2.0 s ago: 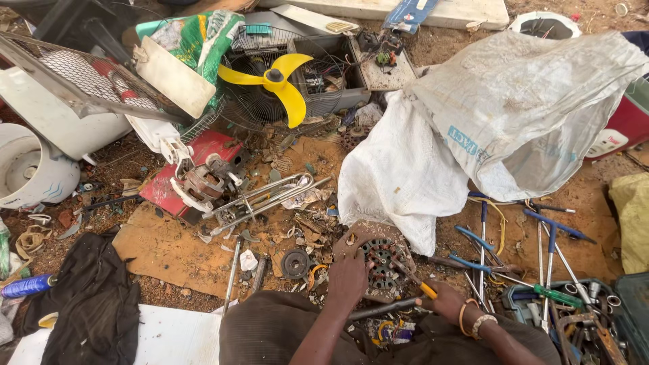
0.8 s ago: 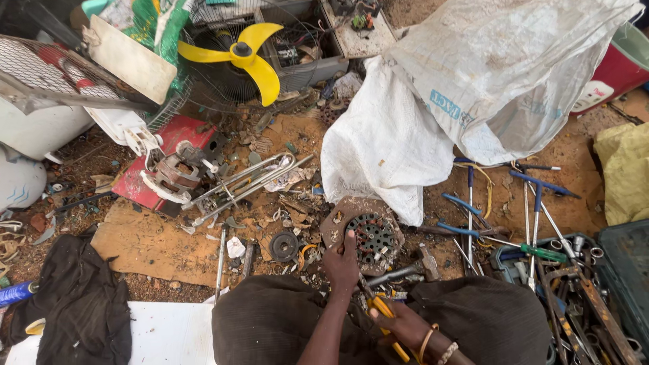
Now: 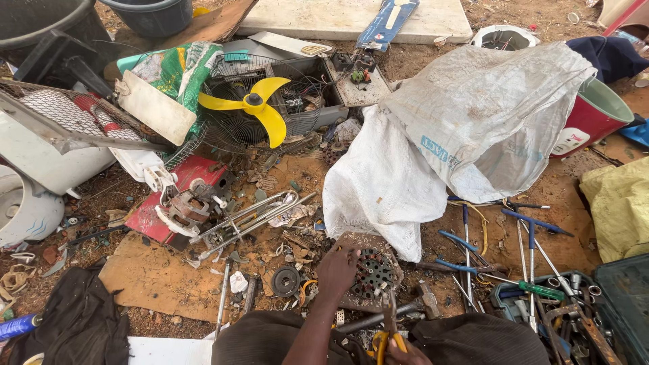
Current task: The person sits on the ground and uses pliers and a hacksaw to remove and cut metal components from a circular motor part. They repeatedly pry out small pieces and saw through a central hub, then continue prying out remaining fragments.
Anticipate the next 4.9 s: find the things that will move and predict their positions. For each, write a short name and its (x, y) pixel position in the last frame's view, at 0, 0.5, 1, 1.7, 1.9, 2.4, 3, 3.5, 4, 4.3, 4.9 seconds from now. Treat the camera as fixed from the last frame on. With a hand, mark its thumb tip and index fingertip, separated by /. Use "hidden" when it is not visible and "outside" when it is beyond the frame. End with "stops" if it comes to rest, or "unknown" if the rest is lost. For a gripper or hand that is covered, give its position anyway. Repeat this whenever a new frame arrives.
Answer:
yellow-handled pliers: (390, 333) (392, 295) (399, 352) (391, 333) (391, 321) (413, 331) outside (381, 340) (383, 330) (394, 338) outside
left hand: (356, 254)/(353, 253) (349, 262)/(344, 263) (354, 267)/(347, 255) (354, 265)/(352, 257) (352, 264)/(351, 258) (350, 269)/(351, 261) (371, 305)/(362, 314) (379, 273)/(372, 268) (375, 276)/(369, 273) (377, 277)/(372, 271) (368, 309)/(357, 315)
right hand: (389, 322)/(383, 319) (392, 291)/(384, 298) (409, 347)/(386, 344) (382, 325)/(367, 326) (383, 328)/(390, 322) (411, 335)/(393, 333) outside (386, 331)/(366, 334) (377, 336)/(383, 335) (392, 333)/(379, 333) outside

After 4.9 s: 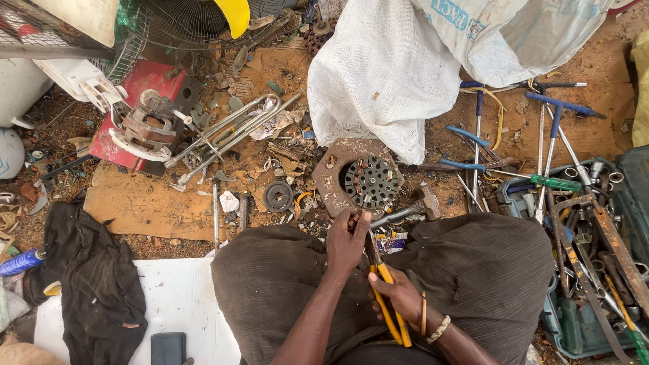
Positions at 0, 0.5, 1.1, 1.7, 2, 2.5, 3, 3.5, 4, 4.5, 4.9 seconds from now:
yellow-handled pliers: (381, 277) (379, 279) (361, 270) (361, 270) (361, 270) (359, 272) (380, 267) (385, 259) (377, 240) (386, 248) (368, 276)
left hand: (366, 217)/(355, 221) (332, 209)/(334, 215) (468, 303)/(464, 264) (351, 193)/(341, 179) (366, 222)/(361, 168) (370, 216)/(354, 190) (362, 209)/(354, 184) (351, 197)/(354, 184) (348, 202)/(353, 187) (344, 198)/(349, 185) (357, 215)/(358, 228)
right hand: (372, 276)/(370, 281) (374, 271)/(371, 274) (468, 257)/(443, 259) outside (566, 327)/(576, 320) (340, 319)/(358, 268) (375, 253)/(368, 259) (393, 274)/(381, 248) (387, 246)/(368, 237) (377, 261)/(366, 257) (366, 290)/(358, 283)

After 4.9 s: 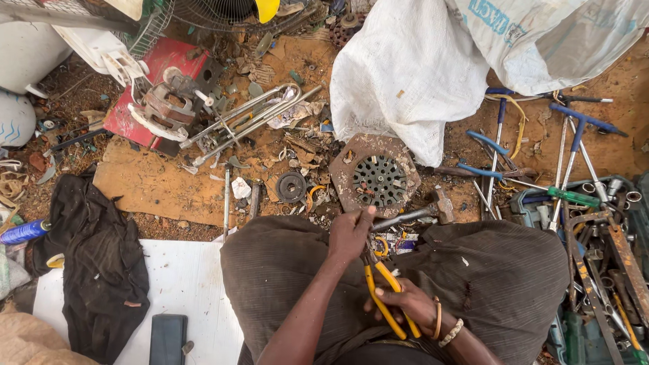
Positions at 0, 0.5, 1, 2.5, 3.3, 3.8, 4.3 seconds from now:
yellow-handled pliers: (378, 274) (375, 235) (386, 239) (371, 243) (376, 229) (377, 266) (387, 272)
small copper wire pieces: hidden hidden hidden (324, 205) hidden hidden (338, 220)
left hand: (373, 211)/(372, 224) (364, 168)/(367, 160) (360, 175)/(362, 167) (315, 178)/(321, 186) (357, 178)/(361, 167) (354, 205)/(362, 218) (321, 203)/(334, 211)
right hand: (378, 287)/(367, 280) (382, 242)/(366, 231) (398, 259)/(397, 233) (384, 249)/(364, 237) (380, 227)/(364, 228) (375, 271)/(368, 277) (388, 273)/(385, 274)

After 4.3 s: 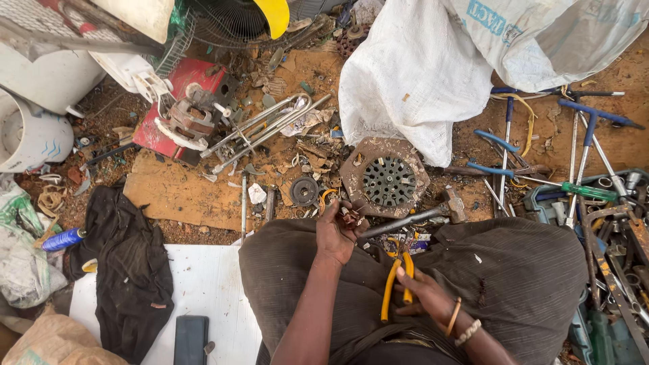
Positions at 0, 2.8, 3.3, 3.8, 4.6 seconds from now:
yellow-handled pliers: (401, 270) (384, 256) stops
dark mobile phone: (191, 341) (191, 341) (194, 344) (314, 262) outside
left hand: (333, 202)/(346, 209) outside (207, 342)/(162, 341) (373, 301)/(357, 269) (383, 262)/(380, 245)
right hand: (401, 270)/(399, 272) (412, 203)/(416, 203) (434, 230)/(431, 224) (437, 300)/(422, 266) outside

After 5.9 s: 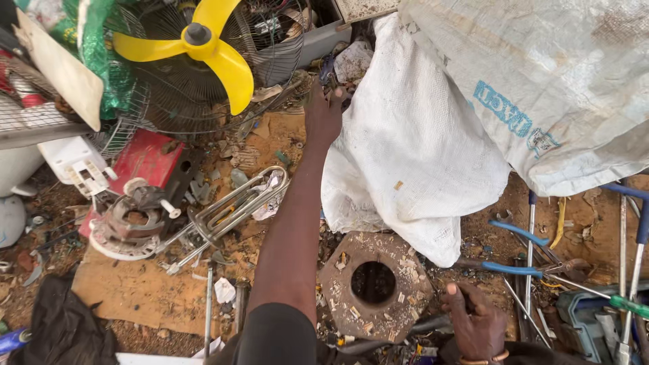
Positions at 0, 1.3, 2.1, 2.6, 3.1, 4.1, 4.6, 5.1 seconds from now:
rusty motor stator with white hub: (340, 98) (402, 310) (384, 308) (359, 294) stops
left hand: (340, 75)/(315, 63) (368, 271)/(367, 256) (378, 340)/(364, 301) (344, 327)/(325, 304) outside outside outside outside/(331, 363)
right hand: (456, 289)/(456, 282) (455, 298)/(451, 286) (415, 346)/(417, 302) (432, 316)/(432, 306) (429, 352)/(435, 341) outside outside outside

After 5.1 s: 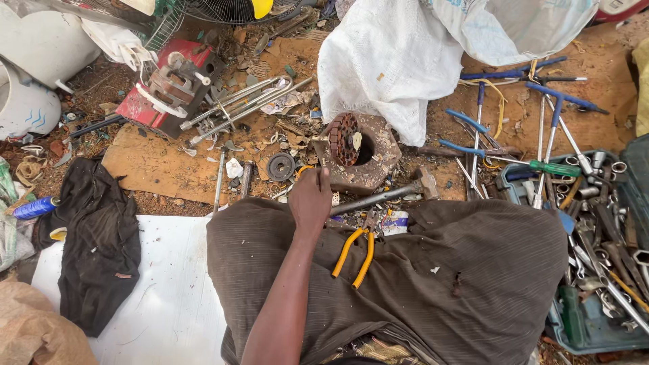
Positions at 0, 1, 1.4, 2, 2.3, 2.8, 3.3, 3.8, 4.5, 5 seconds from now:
rusty motor stator with white hub: (346, 140) (362, 137) (361, 131) (359, 126) (361, 131) (361, 134) (360, 128) stops
rusty hacksaw: (550, 222) (413, 176) (406, 169) (407, 171) (374, 94) (412, 153) (401, 168) (402, 168) (404, 168) (396, 146)
left hand: (325, 170)/(322, 173) (354, 106)/(349, 122) (351, 103)/(349, 116) (352, 100)/(350, 115) (347, 103)/(347, 119) (344, 113)/(344, 126) (356, 99)/(351, 108) stops
right hand: (645, 266)/(635, 267) (462, 204)/(433, 205) (450, 191)/(425, 192) (451, 195)/(430, 196) (399, 113)/(386, 118) (447, 178)/(426, 181) (446, 186)/(422, 189) (445, 191)/(421, 193) (442, 192)/(418, 195) (427, 159)/(409, 164)

